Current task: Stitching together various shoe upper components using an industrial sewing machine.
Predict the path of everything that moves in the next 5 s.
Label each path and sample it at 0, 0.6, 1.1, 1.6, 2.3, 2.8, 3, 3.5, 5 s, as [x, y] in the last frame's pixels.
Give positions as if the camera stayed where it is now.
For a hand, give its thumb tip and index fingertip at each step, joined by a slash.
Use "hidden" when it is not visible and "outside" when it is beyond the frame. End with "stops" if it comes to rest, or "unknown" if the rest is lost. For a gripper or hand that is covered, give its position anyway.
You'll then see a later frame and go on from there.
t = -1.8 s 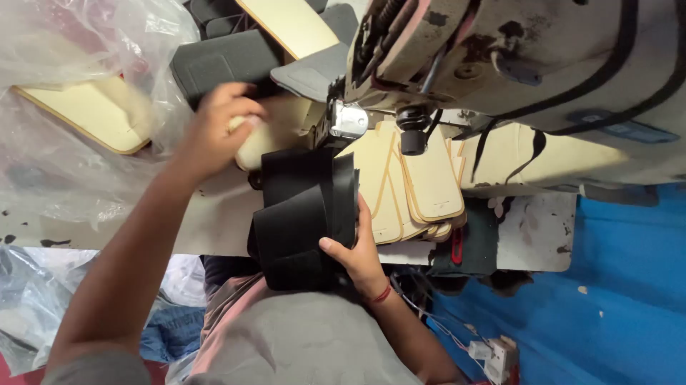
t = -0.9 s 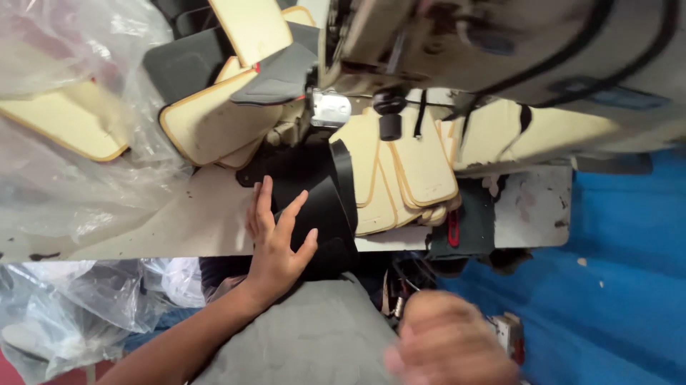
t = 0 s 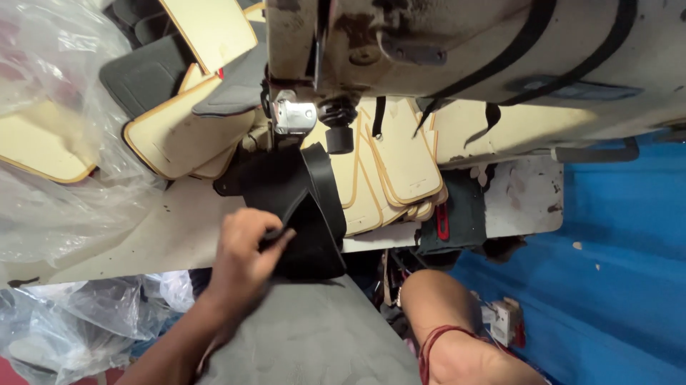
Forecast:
black fabric piece: [303, 241] [311, 272] [302, 257] [297, 241] [283, 191] hidden hidden hidden hidden
cream panel with tan edging: [405, 155] [405, 155] [405, 155] [398, 177] [319, 244] [286, 237] [281, 235] [272, 212] [264, 190]
left hand: [290, 241]/[278, 234] [298, 271]/[288, 265] [285, 245]/[284, 236] [285, 236]/[282, 234] [270, 207]/[286, 193] [251, 221]/[261, 197] [249, 221]/[257, 196] [236, 185]/[251, 167] [228, 162]/[238, 139]
right hand: [380, 268]/[382, 259] [340, 364]/[351, 323] [388, 191]/[413, 166] [376, 203]/[423, 173] [355, 254]/[361, 222] [316, 253]/[320, 232] [311, 254]/[315, 232] [303, 213]/[302, 224] [533, 159]/[556, 151]

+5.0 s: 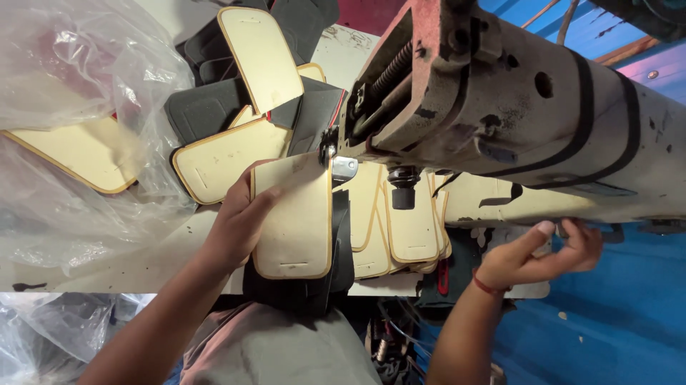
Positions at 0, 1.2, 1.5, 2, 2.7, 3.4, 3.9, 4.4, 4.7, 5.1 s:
cream panel with tan edging: [293, 217] [289, 219] [287, 212] [287, 186] [288, 160] [281, 181] [273, 177] [274, 159] [274, 165] [276, 182]
left hand: [277, 192]/[285, 171] [271, 241]/[283, 221] [277, 245]/[286, 223] [281, 212]/[292, 195] [282, 164]/[293, 150] [280, 199]/[287, 182] [298, 195]/[298, 190] [286, 172]/[299, 171] [280, 177]/[303, 181] [282, 199]/[316, 224]
right hand: [546, 226]/[565, 222] [319, 275]/[321, 275] [319, 267]/[319, 270] [325, 236]/[323, 248] [312, 231]/[309, 225] [309, 262]/[312, 247] [308, 259]/[311, 245] [309, 259]/[311, 246] [309, 260]/[312, 247] [313, 269]/[318, 247]

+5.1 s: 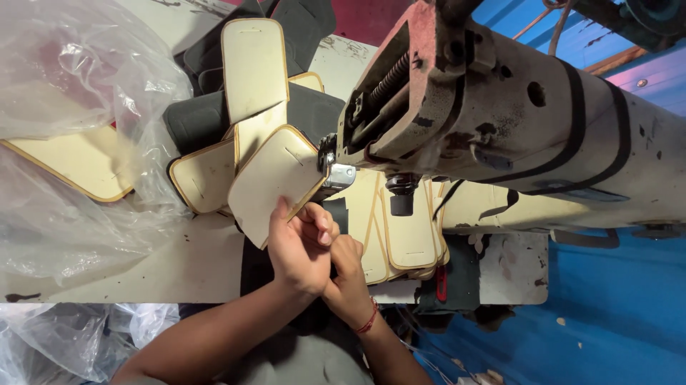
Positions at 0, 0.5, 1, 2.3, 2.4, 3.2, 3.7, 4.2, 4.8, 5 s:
cream panel with tan edging: [274, 182] [281, 174] [285, 193] [287, 167] [286, 160] [289, 136] [278, 130] stops
black fabric piece: hidden hidden hidden hidden hidden [271, 261] [271, 261] [281, 257] [282, 277] [290, 241]
cream panel with tan edging: [411, 229] [411, 229] [411, 229] [411, 229] [411, 229] [411, 229] [411, 229] [408, 232] [437, 240] [317, 296]
left hand: [281, 199]/[314, 224] [267, 204]/[251, 174] [268, 195]/[257, 166] [280, 197]/[252, 155] [280, 187]/[251, 146] [277, 149]/[253, 116] [260, 202]/[232, 172] [276, 269]/[250, 227] [265, 261]/[265, 254] [273, 251]/[276, 240]
right hand: [312, 268]/[316, 246] [309, 256]/[312, 234] [313, 244]/[299, 235] [327, 215]/[320, 221] [327, 211]/[319, 212] [519, 234]/[555, 233] [415, 238]/[435, 229] [348, 231]/[373, 211] [451, 263]/[459, 243] [354, 301]/[356, 279]

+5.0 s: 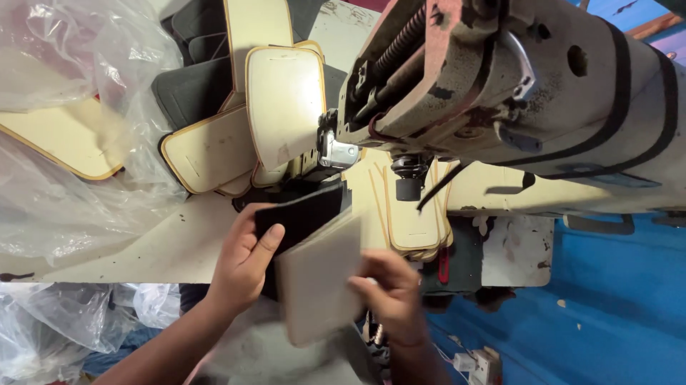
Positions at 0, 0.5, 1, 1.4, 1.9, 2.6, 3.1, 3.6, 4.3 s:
cream panel with tan edging: [322, 276] [295, 242] [288, 223] [288, 203] [288, 194] [286, 192] [285, 200] [283, 183] [279, 135]
left hand: [277, 230]/[279, 218] [268, 229]/[278, 212] [268, 209]/[273, 192] [274, 176]/[275, 164] [273, 167]/[274, 148] [266, 172]/[277, 149] [272, 237]/[280, 216] [274, 227]/[284, 189] [274, 153]/[279, 126]
right hand: [360, 281]/[363, 258] [326, 262]/[337, 241] [330, 223]/[327, 220] [330, 207]/[325, 211] [541, 205]/[578, 202] [325, 248]/[320, 240] [322, 253]/[314, 253] [323, 236]/[319, 241] [312, 222]/[308, 218]

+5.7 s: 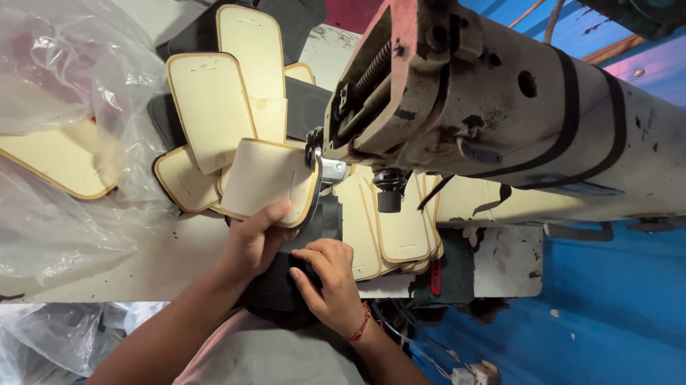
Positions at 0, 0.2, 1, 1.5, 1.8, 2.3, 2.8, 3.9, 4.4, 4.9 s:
cream panel with tan edging: [270, 182] [271, 180] [272, 158] [271, 162] [273, 172] [275, 180] [275, 193] [284, 198] [282, 192] [281, 160]
left hand: [283, 204]/[285, 198] [295, 200]/[292, 192] [276, 170]/[289, 173] [268, 180]/[301, 199] [283, 197]/[315, 214] [261, 167]/[252, 154] [254, 171]/[256, 156] [269, 186]/[287, 175] [270, 204]/[252, 168] [273, 180]/[237, 137]
right hand: [294, 272]/[296, 254] [294, 272]/[295, 253] [295, 273]/[296, 255] [299, 277]/[302, 257] [304, 281]/[304, 255] [288, 256]/[287, 228] [282, 250]/[275, 245] [316, 251]/[303, 248] [320, 242]/[306, 244] [365, 227]/[367, 213]

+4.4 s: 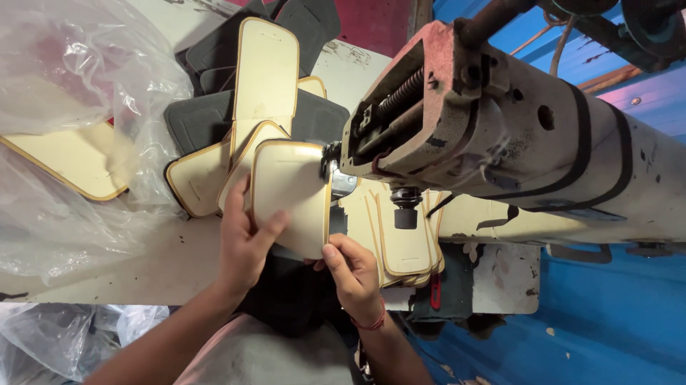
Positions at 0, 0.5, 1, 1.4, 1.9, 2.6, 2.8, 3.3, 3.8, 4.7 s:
cream panel with tan edging: [290, 199] [292, 168] [294, 151] [296, 145] [265, 146] [289, 249] [260, 131] [205, 246] stops
black fabric piece: hidden hidden [278, 281] [278, 281] [278, 281] [262, 276] [238, 239] [295, 222] [296, 201] [251, 200]
cream panel with tan edging: [405, 238] [405, 238] [405, 238] [405, 238] [405, 238] [408, 240] [410, 240] [441, 270] [304, 255] [333, 248]
left hand: [280, 211]/[264, 175] [286, 188]/[251, 144] [288, 165]/[253, 125] [288, 154]/[260, 118] [265, 215]/[250, 210] [265, 270]/[262, 255] [206, 209]/[220, 184] [275, 230]/[282, 213] [264, 228]/[281, 204] [219, 198]/[234, 176]
right hand: [327, 250]/[313, 252] [372, 237]/[374, 223] [533, 244]/[560, 239] [520, 248]/[553, 244] [431, 251]/[452, 240] [394, 251]/[432, 226] [403, 248]/[437, 225] [454, 289]/[461, 274] [333, 275]/[339, 263] [344, 266]/[349, 256]

